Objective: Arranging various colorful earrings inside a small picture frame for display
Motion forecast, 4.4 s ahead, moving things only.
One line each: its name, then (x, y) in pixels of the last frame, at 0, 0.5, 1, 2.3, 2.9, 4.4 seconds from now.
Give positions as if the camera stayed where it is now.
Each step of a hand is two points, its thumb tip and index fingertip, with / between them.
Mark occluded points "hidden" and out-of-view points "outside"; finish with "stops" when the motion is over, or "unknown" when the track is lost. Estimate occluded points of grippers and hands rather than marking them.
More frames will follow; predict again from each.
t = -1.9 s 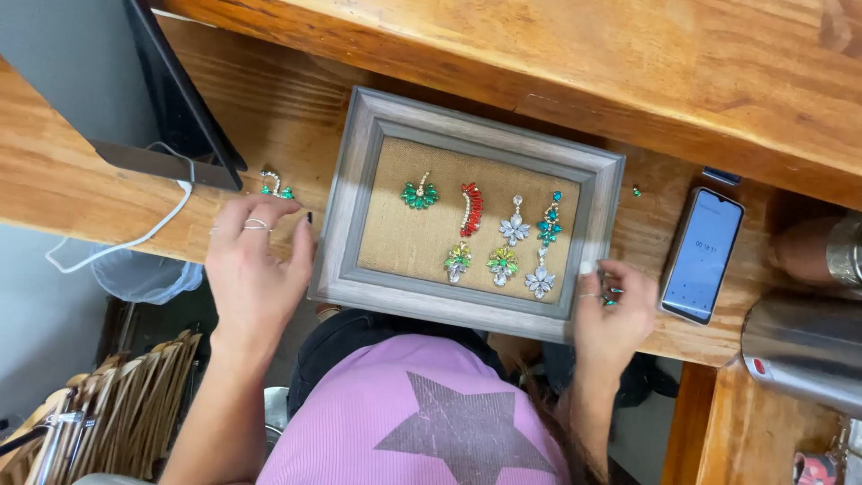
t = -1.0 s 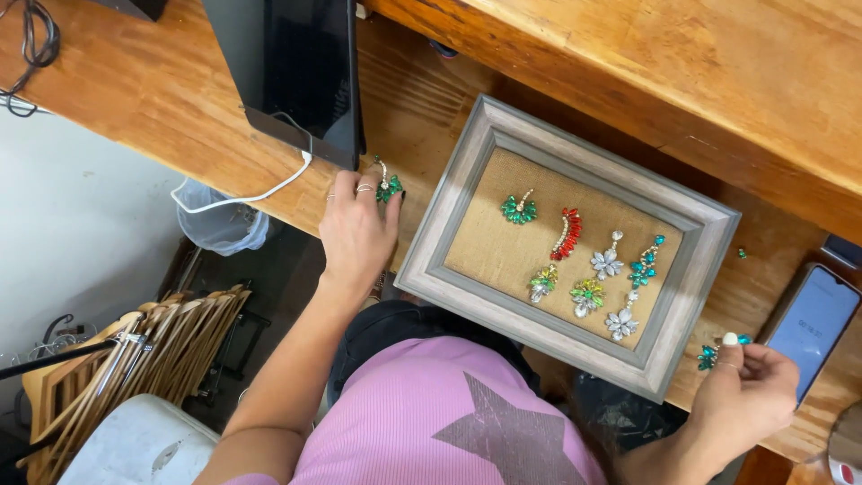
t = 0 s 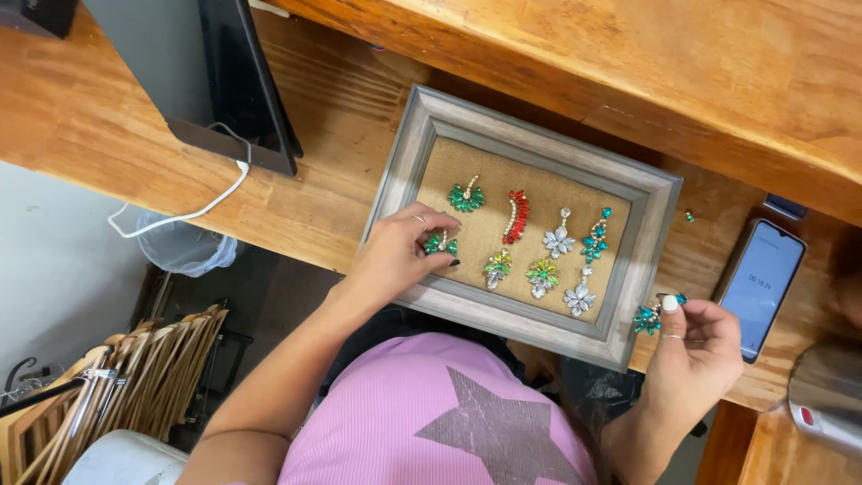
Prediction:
teal crystal drop earring: (653, 315) (644, 309) (635, 305) (459, 161) (472, 162) (465, 164)
left hand: (452, 261)/(457, 230) (451, 260)/(452, 225) (462, 251)/(447, 225) (461, 155)/(471, 135) (470, 175)/(478, 150) (450, 250)/(457, 254)
right hand: (672, 301)/(685, 304) (658, 302)/(668, 306) (652, 297)/(664, 297) (611, 293)/(618, 285) (712, 276)/(724, 270) (697, 243)/(705, 236)

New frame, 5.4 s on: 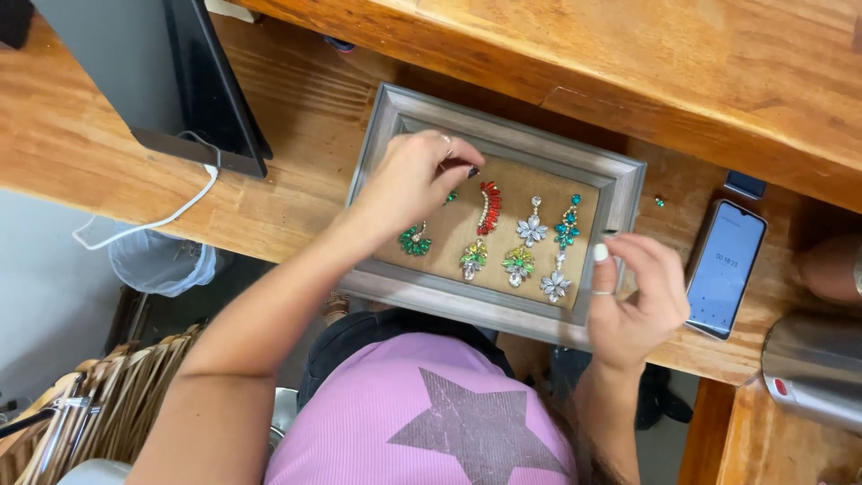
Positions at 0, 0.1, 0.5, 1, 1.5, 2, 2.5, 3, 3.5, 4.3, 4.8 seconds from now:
green fan-shaped earring: (415, 241) (415, 241) (415, 241) (415, 241) (415, 241) (415, 241) (415, 241) (408, 229) (402, 241) (311, 215) (318, 211)
left hand: (467, 170)/(478, 161) (462, 162)/(478, 158) (470, 163)/(477, 168) (495, 173)/(495, 176) (413, 264)/(416, 262) (411, 236)/(409, 235) (376, 237)/(395, 224) (420, 244)/(392, 225) (413, 249)/(404, 225) (313, 220)/(320, 195) (325, 219)/(321, 192)
right hand: (602, 243)/(604, 240) (638, 238)/(641, 234) (674, 229)/(678, 221) (684, 210)/(681, 199) (667, 207)/(664, 206) (530, 193)/(526, 189) (525, 183)/(523, 179) (603, 245)/(605, 241) (596, 304)/(599, 299) (574, 289)/(574, 284) (542, 271)/(551, 266)

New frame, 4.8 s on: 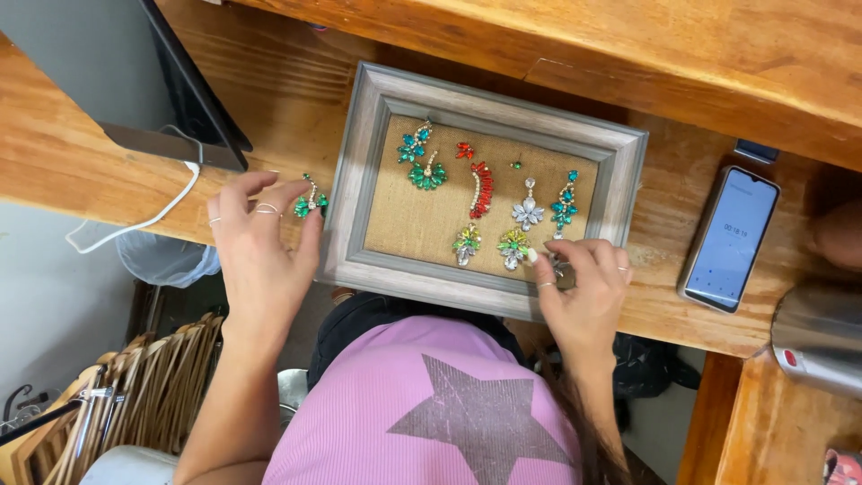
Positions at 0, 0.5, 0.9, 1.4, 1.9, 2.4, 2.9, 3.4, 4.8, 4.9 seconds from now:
teal crystal drop earring: (414, 143) (414, 143) (414, 143) (414, 143) (414, 143) (414, 143) (413, 144) (411, 146) (390, 177) (386, 174)
yellow-green crystal earring: (466, 244) (466, 244) (466, 244) (474, 245) (317, 139) (309, 145) (302, 151) stops
yellow-green crystal earring: (513, 248) (544, 251) (650, 246) (641, 240) stops
white flower drop earring: (558, 264) (558, 264) (558, 264) (558, 264) (558, 267) (600, 274) (625, 288) (637, 273) stops
left hand: (312, 213)/(304, 186) (433, 252)/(411, 266) (443, 261)/(452, 232) (477, 257)/(483, 224) (304, 147)/(312, 123) (311, 157)/(319, 132) (415, 161)/(414, 124) (403, 169)/(418, 124) (387, 180)/(402, 172) (389, 183)/(403, 168)
right hand: (541, 256)/(551, 250) (550, 247)/(558, 250) (662, 246)/(670, 246) (632, 257)/(673, 241) (542, 262)/(571, 246) (617, 264)/(625, 270) (638, 278)/(642, 280) (680, 289)/(685, 288) (520, 213)/(538, 207) (513, 216)/(528, 211)

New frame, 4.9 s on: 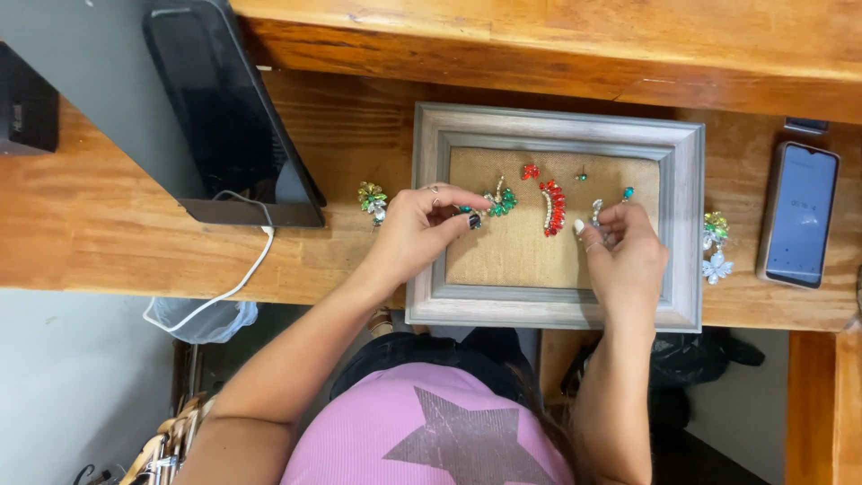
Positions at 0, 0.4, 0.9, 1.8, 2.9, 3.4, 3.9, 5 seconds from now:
green fan-shaped earring: (500, 201) (500, 201) (500, 201) (500, 201) (500, 201) (500, 201) (500, 201) (528, 233)
teal crystal drop earring: (471, 213) (465, 237) (495, 246) (508, 206) (513, 196) (398, 119) (397, 134) (397, 134)
teal crystal drop earring: (625, 201) (625, 201) (625, 201) (625, 201) (693, 171) (730, 164) stops
curved red crystal earring: (552, 207) (552, 207) (552, 207) (552, 207) (552, 207) (552, 207) (574, 276) hidden
white flower drop earring: (599, 222) (649, 227) (729, 207) (721, 196) stops
left hand: (470, 221)/(485, 204) (457, 243)/(479, 222) (484, 255)/(507, 236) (499, 220)/(514, 188) (504, 209)/(515, 181) (386, 136)/(393, 94) (468, 178)/(472, 165) (545, 238)/(530, 216)
right hand: (583, 230)/(598, 223) (644, 232)/(671, 204) (750, 212)/(742, 177) (652, 216)/(648, 182) (702, 149)/(711, 146) (579, 226)/(575, 180) (576, 276)/(562, 257) (696, 261)/(699, 249)

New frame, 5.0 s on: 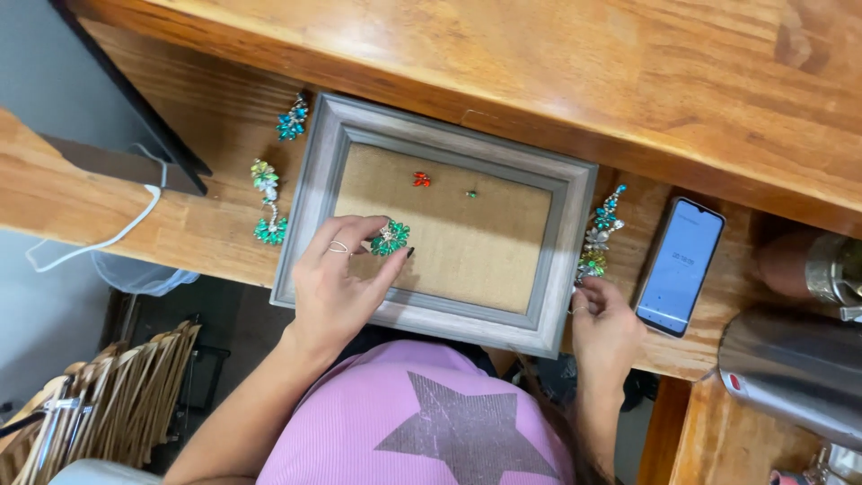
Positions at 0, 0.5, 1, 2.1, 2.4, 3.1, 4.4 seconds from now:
green fan-shaped earring: (389, 237) (259, 233) (246, 223) (240, 217) stops
small red stud earring: (422, 179) (422, 179) (422, 179) hidden hidden (422, 269) (369, 246)
left hand: (405, 245)/(386, 222) (272, 231)/(257, 223) (246, 233)/(238, 214) (428, 213)/(431, 205) (403, 260)/(416, 253) (417, 281)/(422, 236) (366, 252)/(367, 239)
right hand: (578, 294)/(584, 284) (554, 280)/(561, 265) (508, 265)/(513, 251) (579, 214)/(583, 206) (630, 270)/(633, 265) (429, 270)/(428, 255) (508, 254)/(508, 245)

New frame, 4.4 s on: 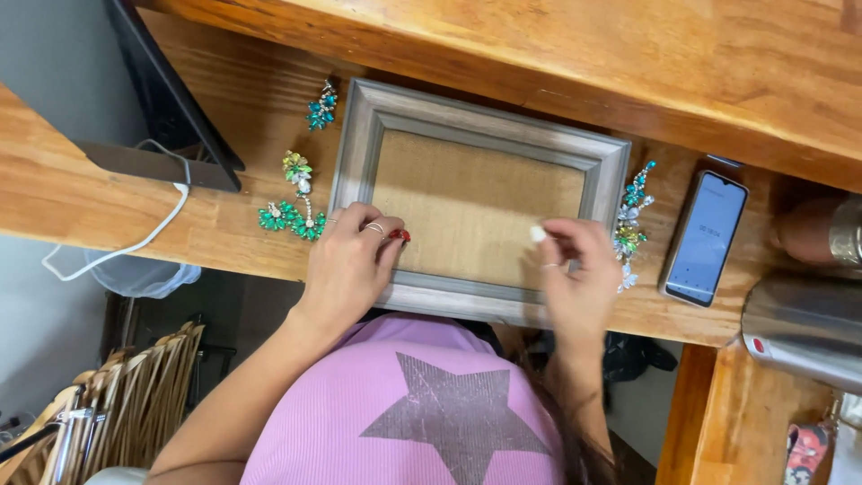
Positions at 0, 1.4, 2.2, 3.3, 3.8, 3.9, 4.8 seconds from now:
curved red crystal earring: hidden (495, 251) (445, 255) (444, 250) (445, 239) stops
yellow-green crystal earring: (298, 170) (298, 170) (298, 170) (324, 183) (423, 168) (421, 171) hidden
left hand: (397, 242)/(398, 229) (317, 224)/(318, 199) (310, 213)/(315, 188) (317, 174)/(318, 149) (423, 146)/(431, 134) (422, 151)/(429, 141) (442, 210)/(433, 145)
right hand: (543, 236)/(544, 227) (498, 250)/(513, 230) (455, 242)/(440, 222) (440, 256)/(438, 219) (463, 245)/(467, 211) (466, 243)/(470, 213) (646, 241)/(660, 238)

